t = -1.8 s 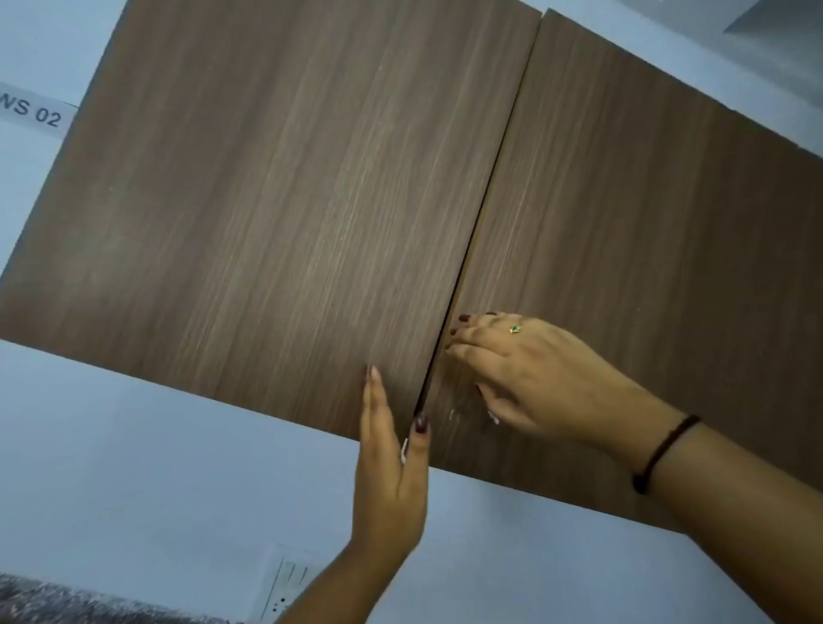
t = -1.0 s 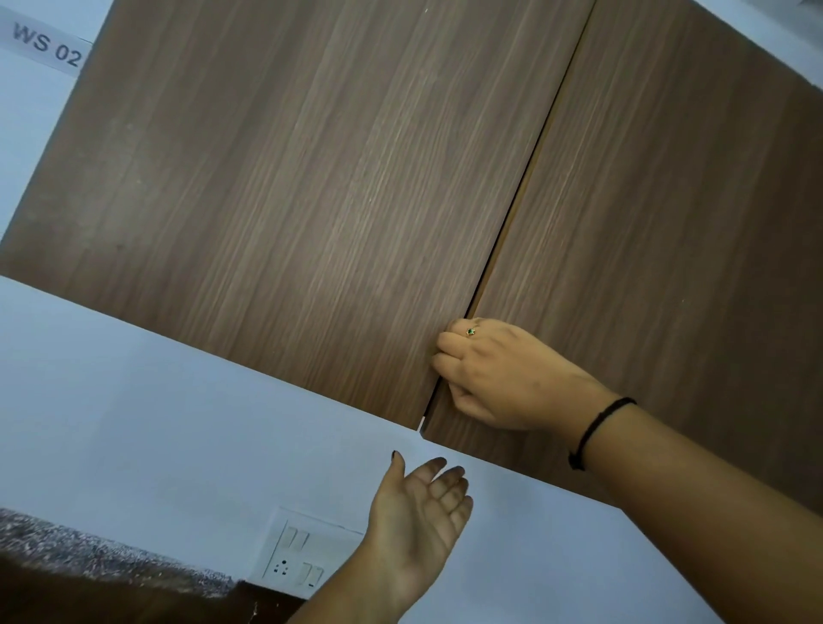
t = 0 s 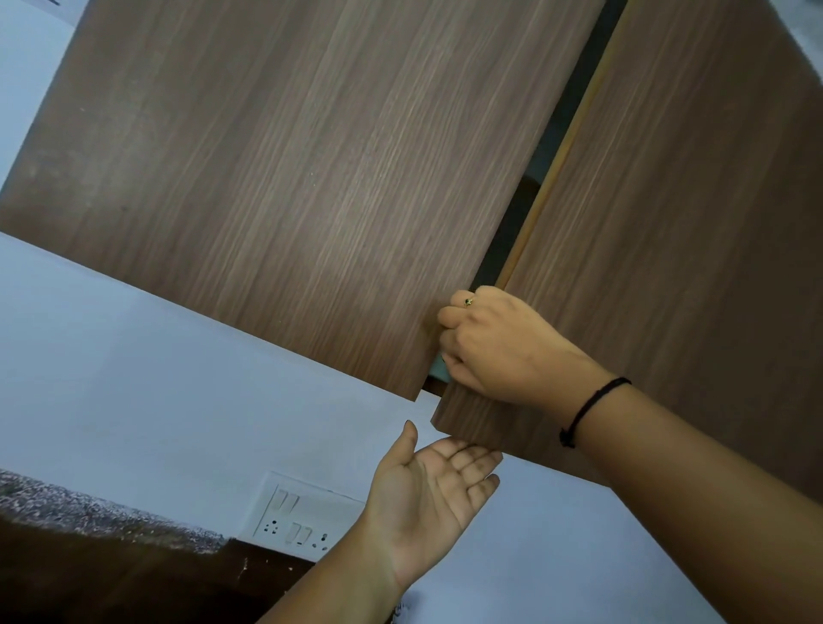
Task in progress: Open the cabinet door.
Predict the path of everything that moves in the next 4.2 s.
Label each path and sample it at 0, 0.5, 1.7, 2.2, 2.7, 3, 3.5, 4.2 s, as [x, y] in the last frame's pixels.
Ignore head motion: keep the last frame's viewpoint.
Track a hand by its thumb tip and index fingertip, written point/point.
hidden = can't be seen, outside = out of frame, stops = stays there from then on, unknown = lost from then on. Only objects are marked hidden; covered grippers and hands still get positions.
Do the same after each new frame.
wooden cabinet door: [669, 232] [716, 221] [797, 241] outside outside outside outside outside
left hand: [420, 420]/[477, 447] [464, 445]/[517, 471] [539, 506]/[640, 554] [610, 563]/[719, 622] [689, 619]/outside outside outside outside
right hand: [444, 351]/[464, 360] [472, 367]/[503, 381] [620, 446]/[623, 447] [703, 540]/[728, 532] [814, 606]/[822, 583] outside outside outside

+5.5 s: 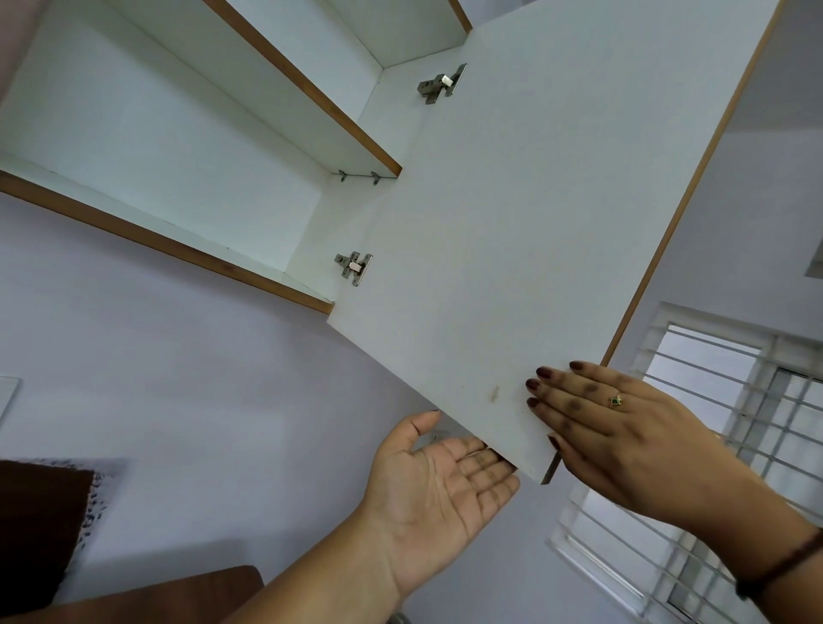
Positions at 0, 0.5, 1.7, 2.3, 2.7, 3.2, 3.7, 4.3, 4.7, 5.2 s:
wooden cabinet door: [547, 206] [555, 213] [526, 220] [526, 220] [526, 220] [526, 220] [526, 220] hidden hidden hidden
wooden cabinet door: [13, 32] [13, 32] [13, 32] [13, 32] [13, 32] [13, 32] [13, 32] [13, 32] outside outside
left hand: [453, 417]/[504, 449] [485, 422]/[541, 457] [428, 426]/[467, 452] [290, 371]/[349, 393] [98, 265]/[153, 264] outside outside outside/[29, 98] unknown
right hand: [552, 431]/[531, 394] [576, 442]/[554, 401] [529, 442]/[518, 403] [399, 400]/[390, 361] [259, 348]/[268, 284] [57, 295]/[119, 218] outside/[51, 177] outside outside outside

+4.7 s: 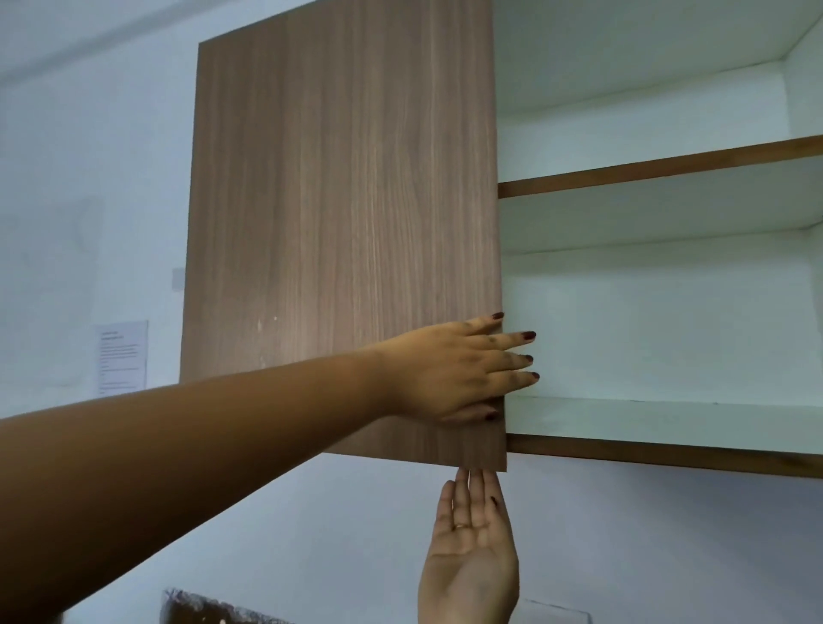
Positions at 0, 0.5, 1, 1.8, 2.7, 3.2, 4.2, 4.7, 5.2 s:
wooden cabinet door: [341, 225] [351, 220] [332, 198] [111, 139] outside outside outside outside hidden
right hand: [491, 491]/[479, 466] [492, 496]/[474, 474] [452, 498]/[431, 473] [275, 611]/[261, 565] outside outside outside outside outside

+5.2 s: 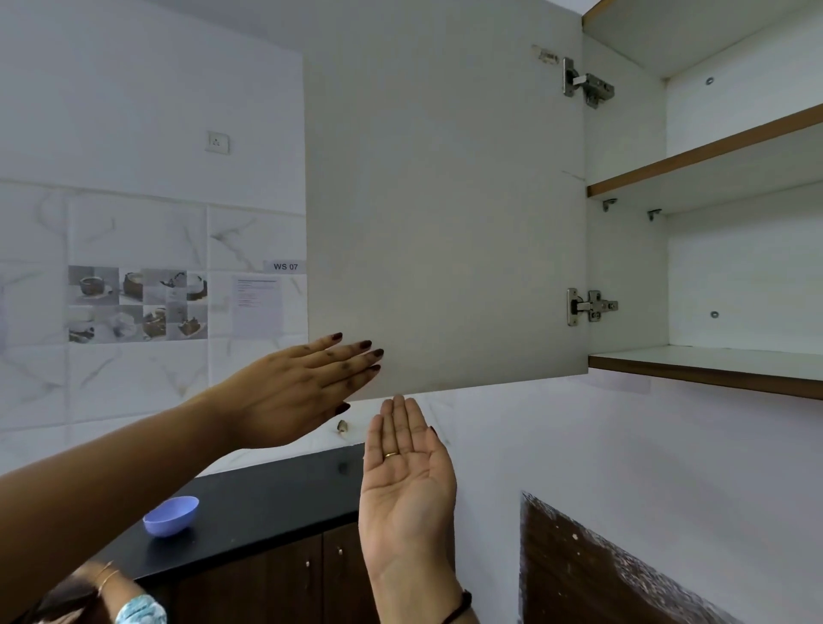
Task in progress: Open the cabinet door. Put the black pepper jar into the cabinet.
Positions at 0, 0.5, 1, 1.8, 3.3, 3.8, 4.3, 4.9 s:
left hand: [347, 395]/[369, 358] [404, 400]/[429, 357] [485, 447]/[511, 391] outside/[623, 586] outside outside outside outside
right hand: [404, 460]/[377, 434] [508, 449]/[475, 406] [625, 498]/[592, 440] outside outside outside outside outside

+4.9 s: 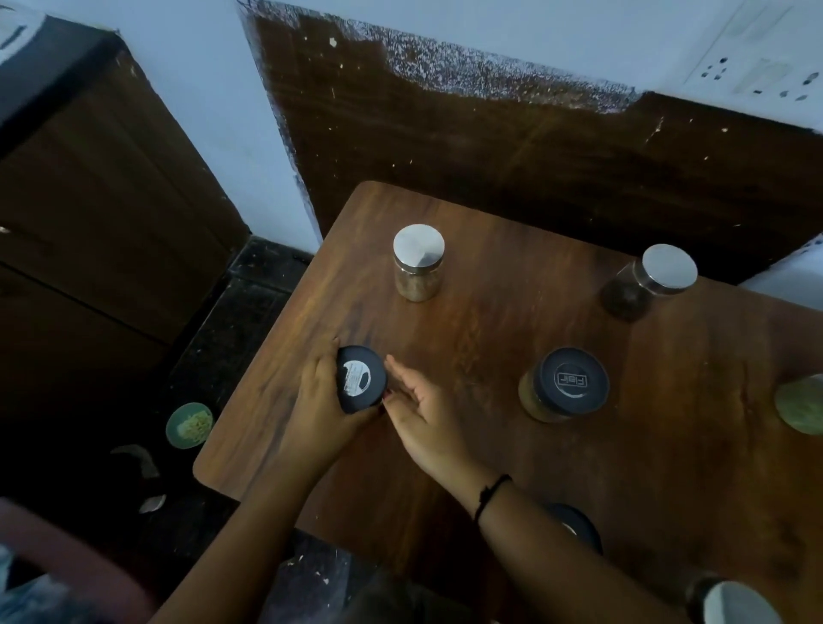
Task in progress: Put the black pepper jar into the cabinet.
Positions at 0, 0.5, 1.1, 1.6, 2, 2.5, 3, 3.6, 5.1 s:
black pepper jar with grey lid: [360, 382] [359, 364] [392, 356] [443, 396] [508, 398] [620, 406] [657, 404] [647, 409] [682, 394]
left hand: [383, 400]/[333, 341] [380, 375]/[337, 337] [371, 344]/[368, 295] [436, 387]/[433, 311] [519, 375]/[484, 285] [505, 330]/[560, 327] [572, 340]/[645, 344] [538, 338]/[609, 336] [578, 349]/[649, 355]
right hand: [386, 392]/[391, 355] [416, 415]/[407, 366] [432, 407]/[444, 355] [480, 421]/[470, 358] [539, 448]/[506, 378] [715, 466]/[599, 393] [804, 479]/[638, 372] [799, 473]/[726, 367] [759, 462]/[686, 357]

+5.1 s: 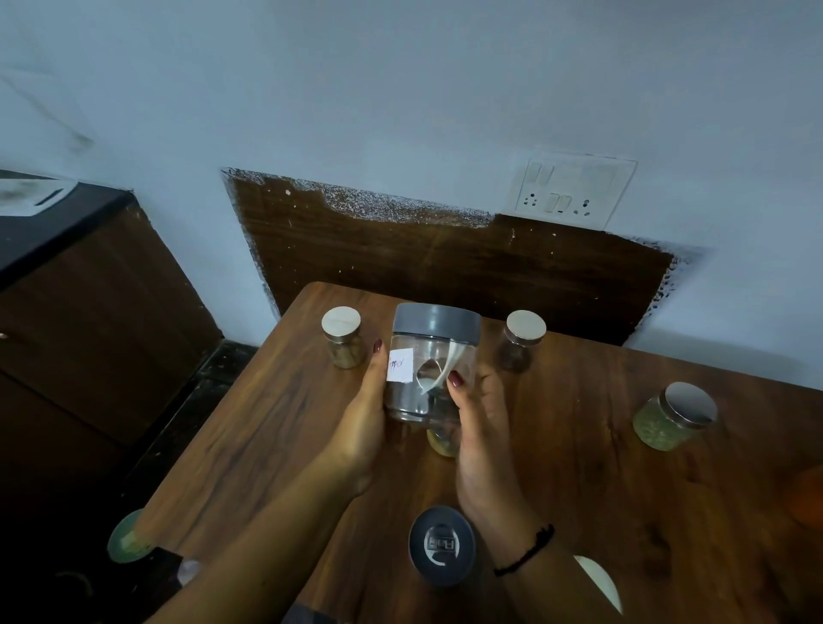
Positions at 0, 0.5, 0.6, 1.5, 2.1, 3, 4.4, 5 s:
black pepper jar with grey lid: [431, 363] [433, 357] [433, 357] [443, 351] [457, 341] [464, 262] outside outside
left hand: [383, 348]/[433, 353] [384, 343]/[431, 343] [384, 344]/[429, 341] [411, 343]/[430, 347] [401, 334]/[428, 329] [410, 241]/[455, 245] outside outside
right hand: [443, 380]/[454, 352] [455, 367]/[449, 350] [452, 369]/[461, 345] [442, 375]/[482, 337] [458, 371]/[488, 330] [517, 277]/[497, 256] outside outside

